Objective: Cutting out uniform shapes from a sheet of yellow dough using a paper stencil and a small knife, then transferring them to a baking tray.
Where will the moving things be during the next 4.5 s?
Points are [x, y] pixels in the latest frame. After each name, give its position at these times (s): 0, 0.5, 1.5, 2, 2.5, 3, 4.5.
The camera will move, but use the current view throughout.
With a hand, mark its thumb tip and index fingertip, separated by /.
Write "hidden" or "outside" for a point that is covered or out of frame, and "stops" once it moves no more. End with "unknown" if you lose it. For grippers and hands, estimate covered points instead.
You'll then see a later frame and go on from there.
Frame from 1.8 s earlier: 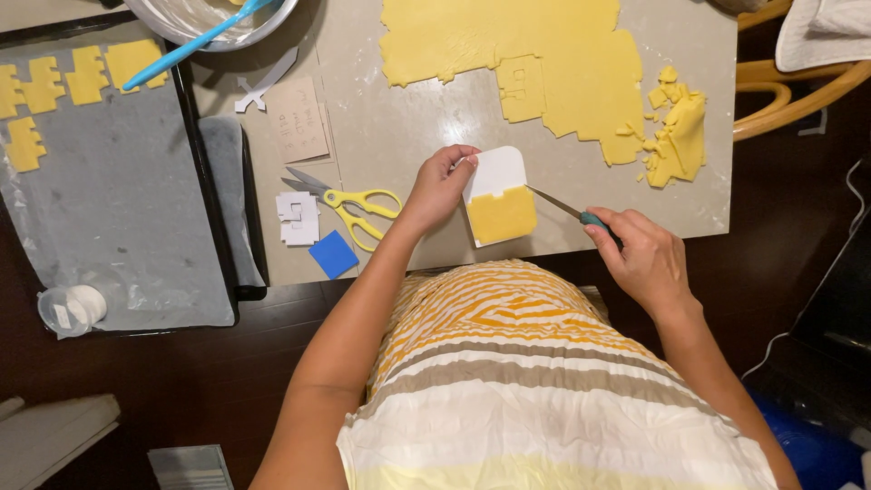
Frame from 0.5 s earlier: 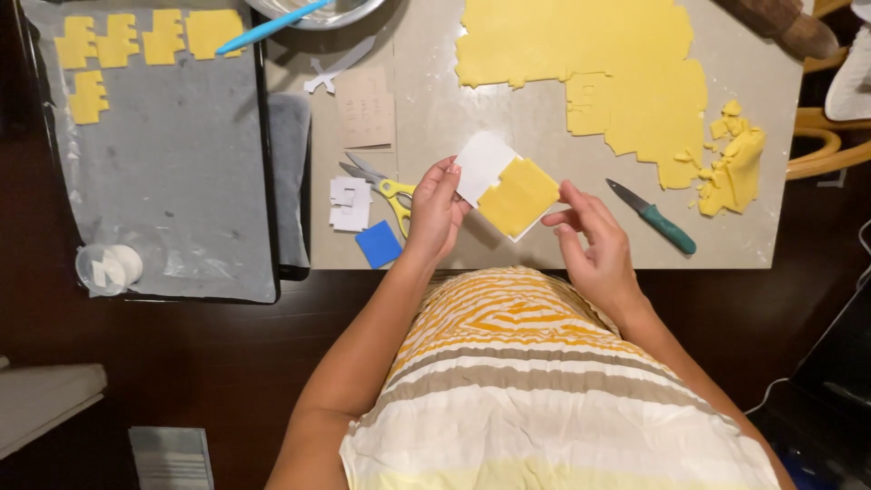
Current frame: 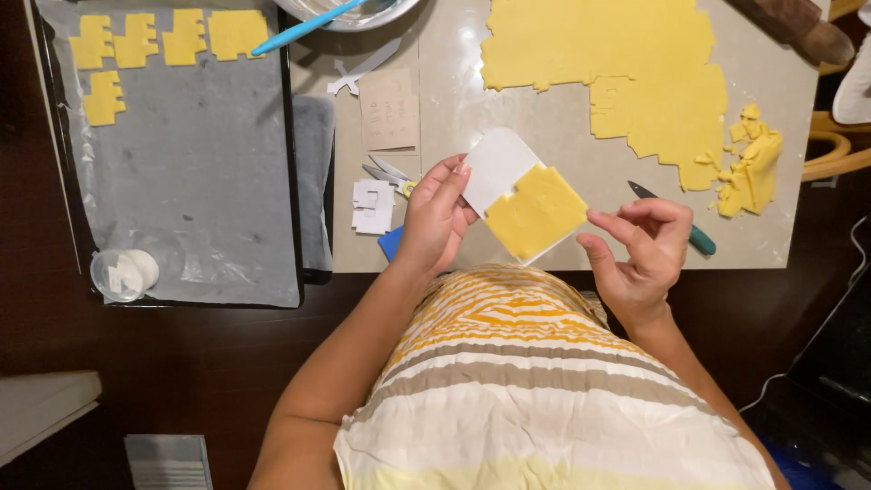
small knife with teal handle: [676, 222] [676, 222] [676, 222] [665, 218] [621, 218] [580, 214] [593, 158]
white plastic dough scraper: [517, 186] [521, 189] [525, 200] [509, 186] [511, 164] [494, 160] [494, 160]
notched yellow dough cutout: [536, 214] [539, 217] [542, 232] [526, 209] [523, 181] [513, 172] [513, 172]
left hand: [460, 170]/[473, 158] [465, 171]/[478, 163] [474, 177]/[487, 167] [467, 170]/[476, 162] [494, 169]/[486, 132] [524, 213]/[537, 186] [524, 207]/[534, 173]
right hand: [577, 234]/[596, 217] [580, 235]/[597, 217] [595, 250]/[619, 234] [657, 233]/[673, 216] [620, 234]/[621, 217] [572, 233]/[571, 215] [610, 173]/[596, 158]

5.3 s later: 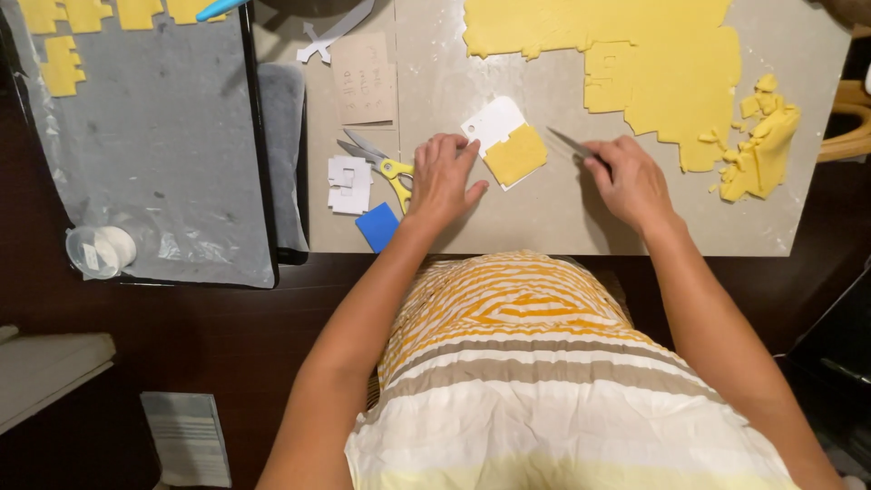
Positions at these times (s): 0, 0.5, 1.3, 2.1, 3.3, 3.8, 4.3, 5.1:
small knife with teal handle: [582, 151] [578, 183] [634, 226] [599, 231] [582, 233] [589, 237] [634, 213] [624, 222]
white plastic dough scraper: [501, 137] [517, 136] [593, 192] [607, 188] stops
notched yellow dough cutout: [516, 155] [525, 154] [598, 173] [607, 170] stops
left hand: [483, 185]/[475, 142] [503, 170]/[506, 131] [534, 230]/[561, 213] [551, 262]/[585, 221] [542, 189]/[572, 175] [548, 216]/[568, 188] [564, 180]/[609, 145] [560, 197]/[591, 167]
right hand: [590, 162]/[587, 149] [584, 194]/[582, 180] [627, 234]/[633, 207] [594, 245]/[605, 222] [580, 253]/[586, 231] [584, 248]/[590, 226] [625, 218]/[632, 209] [621, 228]/[627, 219]

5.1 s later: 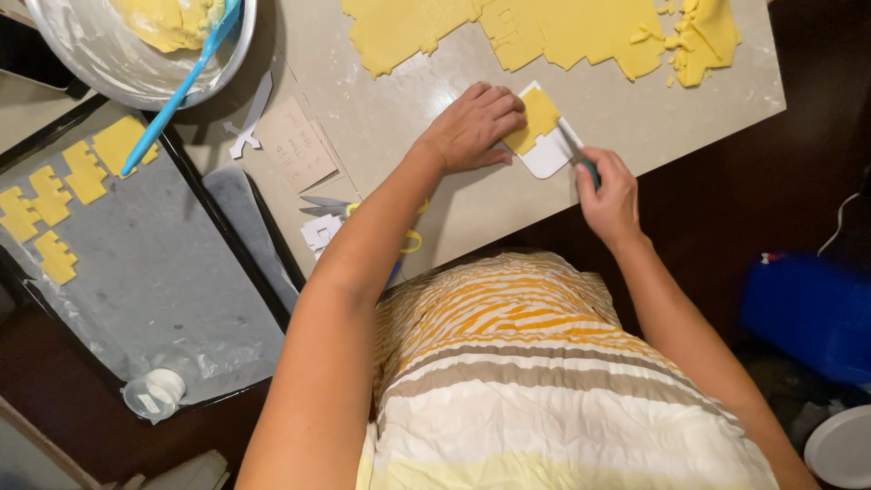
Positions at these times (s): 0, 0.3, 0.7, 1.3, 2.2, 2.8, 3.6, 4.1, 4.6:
small knife with teal handle: [582, 159] [556, 184] [604, 154] [625, 115] [590, 124] stops
white plastic dough scraper: [542, 136] [542, 136] [542, 136] [542, 136] [522, 146] [470, 131] [414, 121] [394, 91] [394, 91]
notched yellow dough cutout: [533, 118] [533, 118] [533, 118] [533, 118] [501, 139] [446, 121] [324, 169] [142, 232] [94, 155]
left hand: [508, 164]/[522, 122] [510, 161]/[519, 143] [513, 164]/[513, 124] [488, 158]/[455, 114] [470, 160]/[460, 135] [436, 130]/[439, 111] [352, 151]/[351, 137] [161, 211]/[183, 197] [76, 125]/[133, 121]
right hand: [583, 166]/[585, 154] [562, 198]/[559, 184] [601, 167]/[605, 151] [624, 128]/[626, 108] [545, 155]/[558, 139] [506, 131]/[524, 111] [455, 127]/[466, 94] [199, 194]/[183, 161] [153, 136]/[132, 83]

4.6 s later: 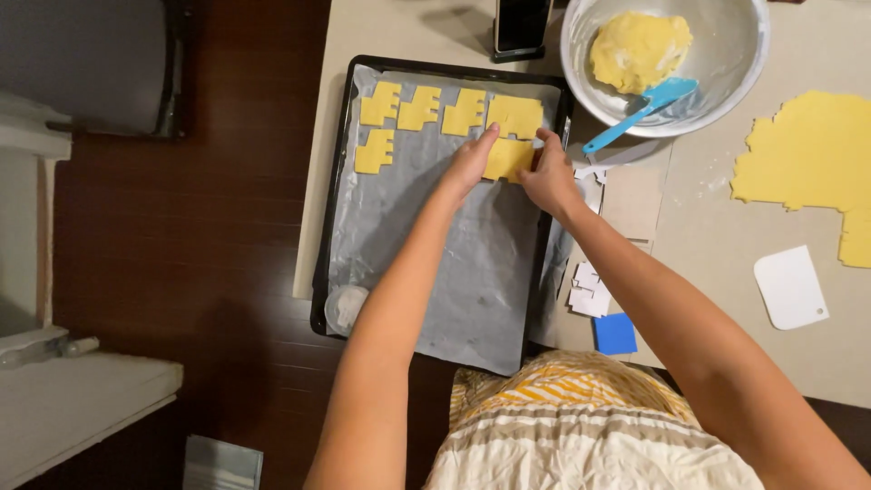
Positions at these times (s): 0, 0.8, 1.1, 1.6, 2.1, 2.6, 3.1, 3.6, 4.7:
small knife with teal handle: outside outside outside outside outside outside [837, 354] [762, 345] [814, 379]
notched yellow dough cutout: [508, 159] [511, 160] [519, 166] [586, 184] stops
left hand: [495, 126]/[504, 144] [501, 126]/[514, 146] [505, 134]/[508, 155] [584, 305]/[588, 291] [738, 300]/[738, 251] [713, 296]/[707, 235] [764, 262]/[775, 254] [763, 271]/[759, 275] [772, 310]/[779, 302]
right hand: [520, 169]/[543, 130] [523, 177]/[553, 131] [545, 186]/[567, 138] outside [843, 371]/[865, 359] outside [808, 364]/[797, 347] [727, 361]/[734, 340] [779, 403]/[793, 383]

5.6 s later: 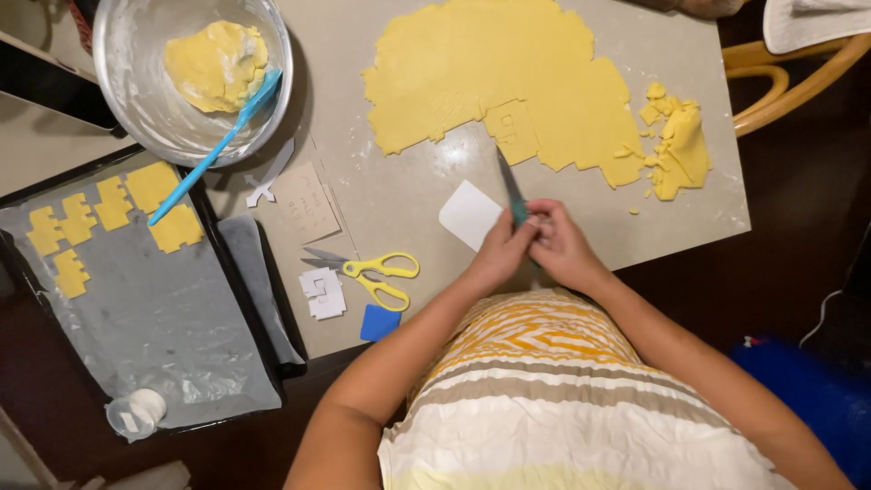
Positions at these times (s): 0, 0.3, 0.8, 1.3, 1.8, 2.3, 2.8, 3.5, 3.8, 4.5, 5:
small knife with teal handle: [516, 200] [451, 170] [456, 163] [457, 163] [458, 167] [496, 201] [532, 199] [541, 205] [579, 233] [692, 67] [684, 67]
white plastic dough scraper: [472, 215] [472, 215] [472, 215] [472, 215] [472, 215] [472, 215] [472, 215] [472, 215] [493, 225] [503, 215] [527, 250]
left hand: [536, 225]/[536, 213] [443, 188]/[440, 158] [445, 176]/[449, 160] [444, 175]/[450, 161] [447, 181]/[452, 165] [506, 208]/[498, 197] [481, 188]/[487, 145] [476, 148]/[471, 132] [488, 220]/[467, 177] [469, 218]/[474, 211] [519, 209]/[517, 184]
right hand: [526, 238]/[534, 203] [554, 227]/[547, 218] [627, 245]/[621, 237] [629, 242]/[623, 235] [630, 241]/[623, 234] [545, 237]/[541, 217] [532, 218]/[527, 211] [549, 219]/[549, 209] [590, 249]/[590, 226] [709, 88]/[715, 71] [550, 225]/[540, 208]

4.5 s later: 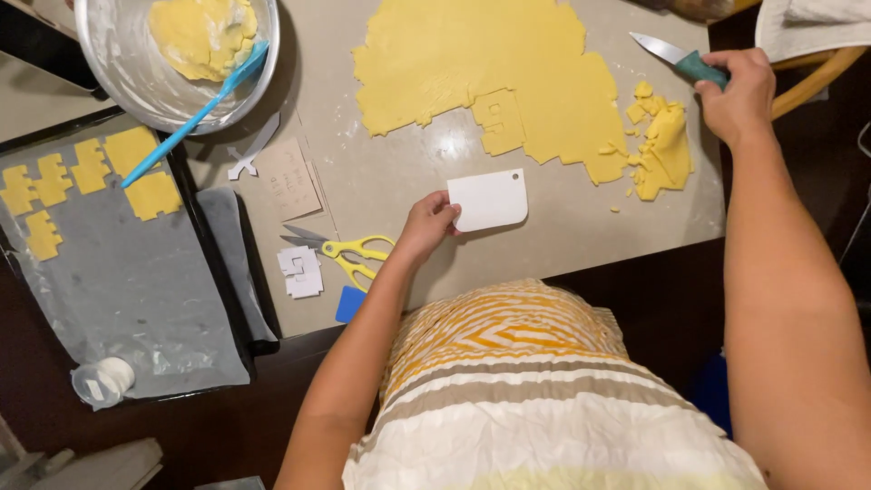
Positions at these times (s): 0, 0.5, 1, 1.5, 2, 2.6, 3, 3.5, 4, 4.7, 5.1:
small knife with teal handle: [687, 63] [676, 59] [676, 59] [676, 59] [676, 59] [676, 59] [676, 59] [676, 59] [676, 59] [666, 67] [624, 183]
white plastic dough scraper: [487, 200] [509, 234] [492, 210] [483, 198] [485, 170] [472, 154] [473, 154] [469, 185] [448, 230] [310, 299] [297, 294]
notched yellow dough cutout with scored marks: [499, 121] [499, 121] [499, 121] [499, 121] [499, 121] [506, 131] [506, 132] [493, 159] [474, 196] [445, 202] [438, 203]
left hand: [458, 206]/[464, 200] [507, 198]/[507, 173] [492, 247]/[482, 202] [473, 211]/[485, 196] [477, 179]/[485, 166] [476, 170]/[480, 164] [482, 177]/[486, 172] [462, 214]/[461, 194] [448, 153]/[487, 165] [431, 189]/[454, 169] [436, 192]/[453, 169]
right hand: [703, 85]/[710, 69] [537, 215]/[529, 198] [538, 209]/[535, 213] [535, 194]/[525, 196] [537, 169]/[529, 174] [534, 155]/[526, 154] [523, 167]/[515, 153] [504, 194]/[501, 185] [527, 182]/[507, 163] [693, 89]/[697, 72] [652, 189]/[650, 162]

